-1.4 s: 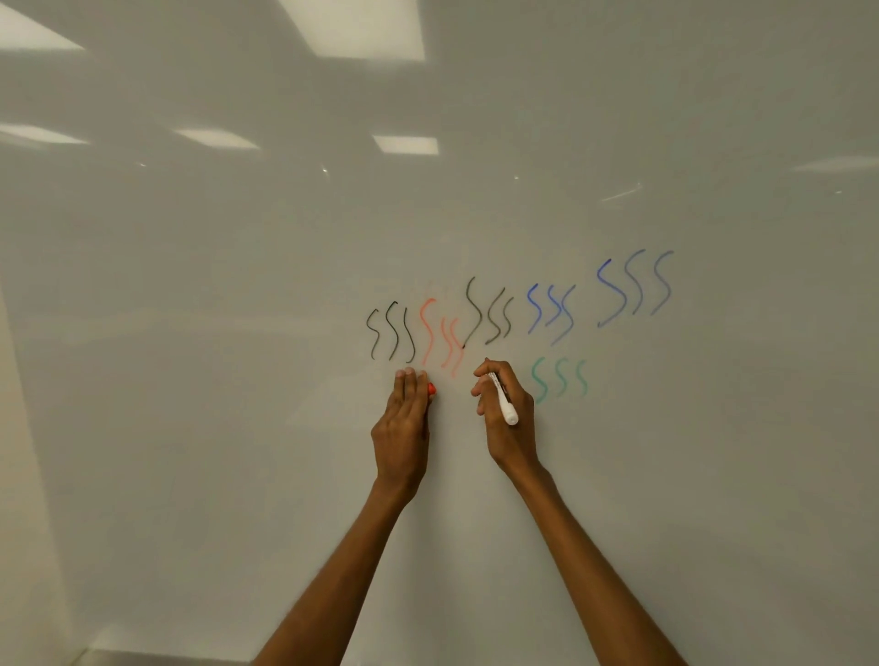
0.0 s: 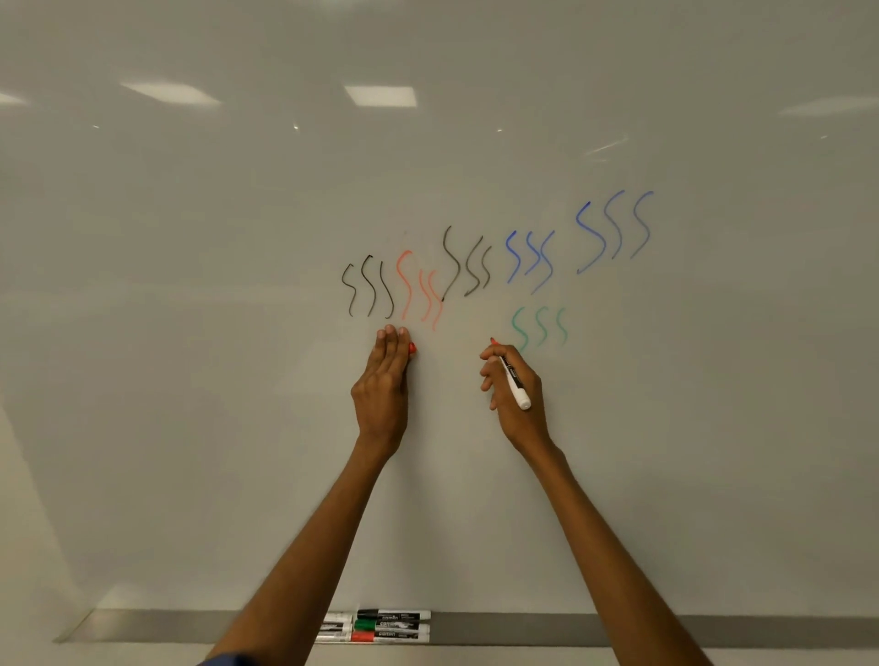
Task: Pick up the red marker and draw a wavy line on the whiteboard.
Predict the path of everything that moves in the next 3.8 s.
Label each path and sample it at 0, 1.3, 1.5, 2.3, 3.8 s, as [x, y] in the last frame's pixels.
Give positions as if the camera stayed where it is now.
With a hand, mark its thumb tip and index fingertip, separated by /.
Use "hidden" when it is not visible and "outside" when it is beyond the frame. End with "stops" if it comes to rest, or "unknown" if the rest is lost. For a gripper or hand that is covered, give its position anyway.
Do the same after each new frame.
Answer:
red whiteboard marker: [514, 380] [584, 539] [633, 549] outside hidden
red marker cap: [412, 349] [530, 553] [584, 565] outside hidden
left hand: [399, 366]/[402, 331] [538, 559]/[541, 564] [588, 567]/[583, 584] outside/[735, 659] outside
right hand: [491, 363]/[479, 365] [544, 543]/[541, 539] [592, 549]/[588, 553] outside outside

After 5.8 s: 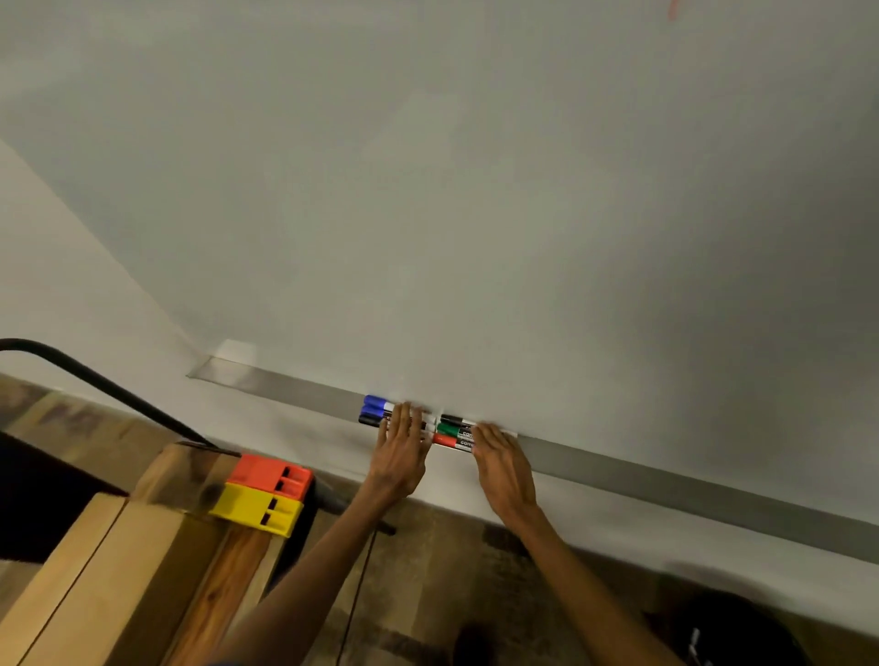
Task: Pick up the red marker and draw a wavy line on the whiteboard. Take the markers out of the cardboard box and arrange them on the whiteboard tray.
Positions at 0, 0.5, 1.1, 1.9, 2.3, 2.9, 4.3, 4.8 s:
cardboard box: [110, 588] [110, 588] [110, 588] [120, 587] [116, 592] [115, 598] [102, 596] [91, 606]
left hand: [421, 438]/[411, 403] [430, 440]/[415, 408] [291, 425]/[291, 419] [13, 636]/outside [37, 640]/[4, 611] outside outside outside
right hand: [477, 477]/[477, 442] [475, 476]/[474, 446] [324, 432]/[331, 435] [52, 603]/[47, 592] [51, 601]/[66, 596] [124, 586]/[140, 536] [175, 469]/[198, 472] [126, 501]/[105, 497]

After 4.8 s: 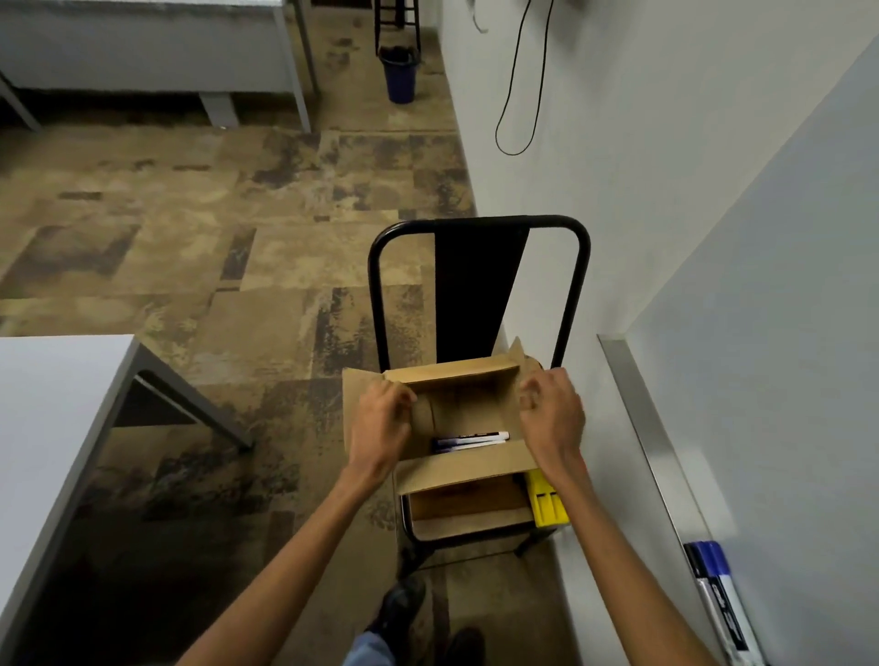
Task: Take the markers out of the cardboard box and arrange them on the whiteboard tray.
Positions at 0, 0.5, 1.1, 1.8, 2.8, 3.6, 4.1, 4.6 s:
black whiteboard marker: hidden hidden hidden hidden [485, 398] [681, 545] outside outside
blue whiteboard marker: [471, 439] [471, 439] [471, 439] [466, 421] [465, 427] [692, 592] outside outside
left hand: [403, 411]/[413, 401] [438, 427]/[435, 414] [433, 434]/[432, 422] [435, 411]/[439, 399] [451, 406]/[456, 400] [646, 528]/[637, 522] outside outside
right hand: [525, 400]/[523, 386] [487, 416]/[479, 405] [473, 442]/[465, 433] [473, 430]/[466, 431] [462, 434]/[464, 428] [687, 602]/[693, 577] outside outside

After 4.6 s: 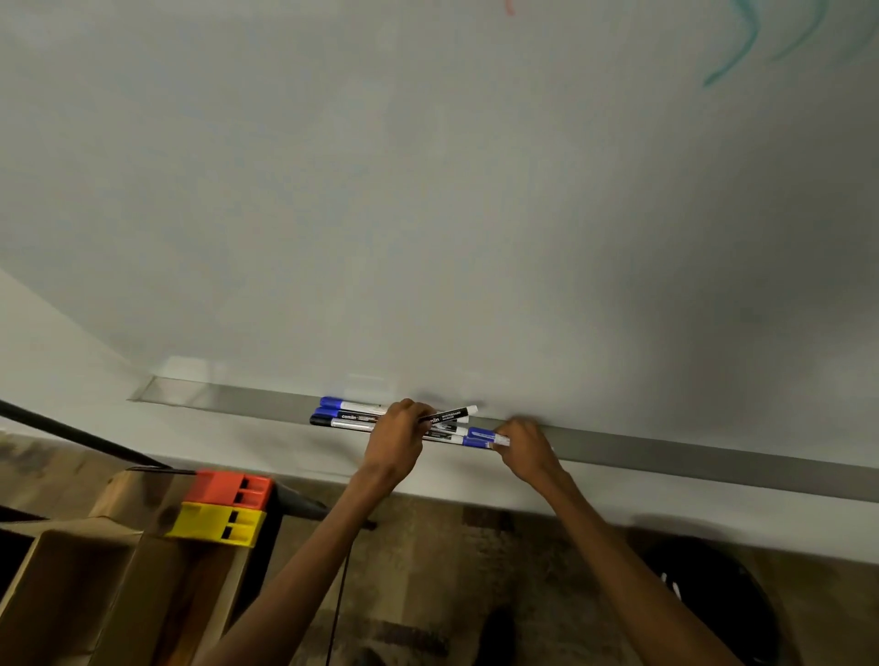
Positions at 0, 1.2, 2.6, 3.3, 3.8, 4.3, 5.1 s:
black whiteboard marker: [449, 415] [515, 437] [507, 433] stops
blue whiteboard marker: [505, 439] [565, 433] [505, 424] stops
yellow whiteboard eraser: [217, 523] [217, 523] [217, 523] [217, 523] [203, 523] [219, 499] [264, 398]
left hand: [427, 421]/[434, 413] [492, 447]/[504, 429] [440, 440]/[435, 416] [225, 517]/[220, 491] [215, 528]/[218, 495] [212, 509]/[220, 467] [264, 420]/[262, 385]
right hand: [491, 448]/[496, 448] [567, 446]/[567, 427] [487, 454]/[488, 426] [246, 530]/[245, 506] [225, 560]/[230, 505] [213, 524]/[231, 481] [268, 422]/[275, 393]

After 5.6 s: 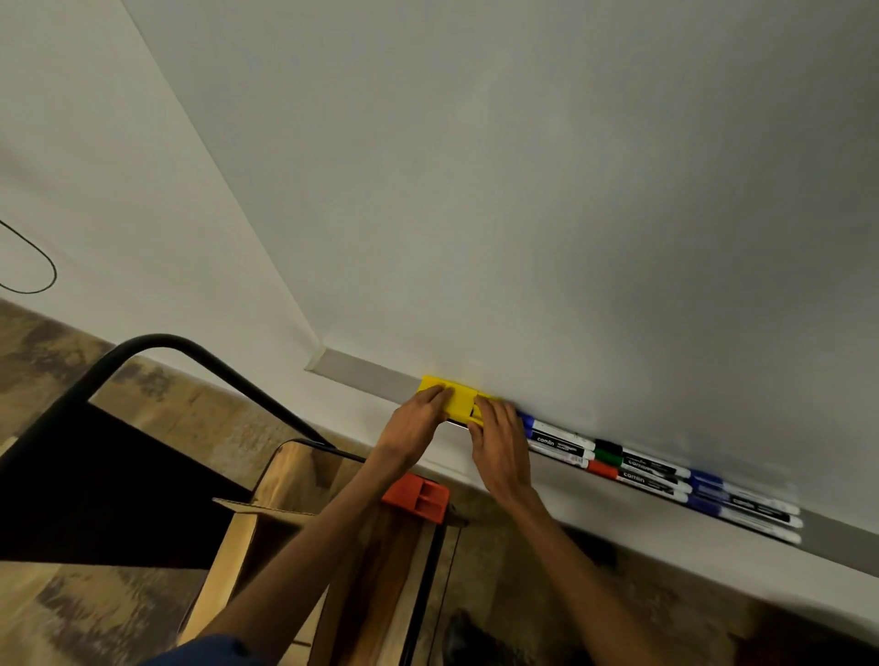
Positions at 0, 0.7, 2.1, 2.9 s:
red whiteboard eraser: [415, 496] [405, 492] outside [874, 548]
left hand: [444, 415]/[448, 385] [375, 493]/[397, 460] [848, 603]/[878, 562] [820, 599]/[838, 559]
right hand: [470, 432]/[480, 405] [413, 518]/[421, 483] outside outside

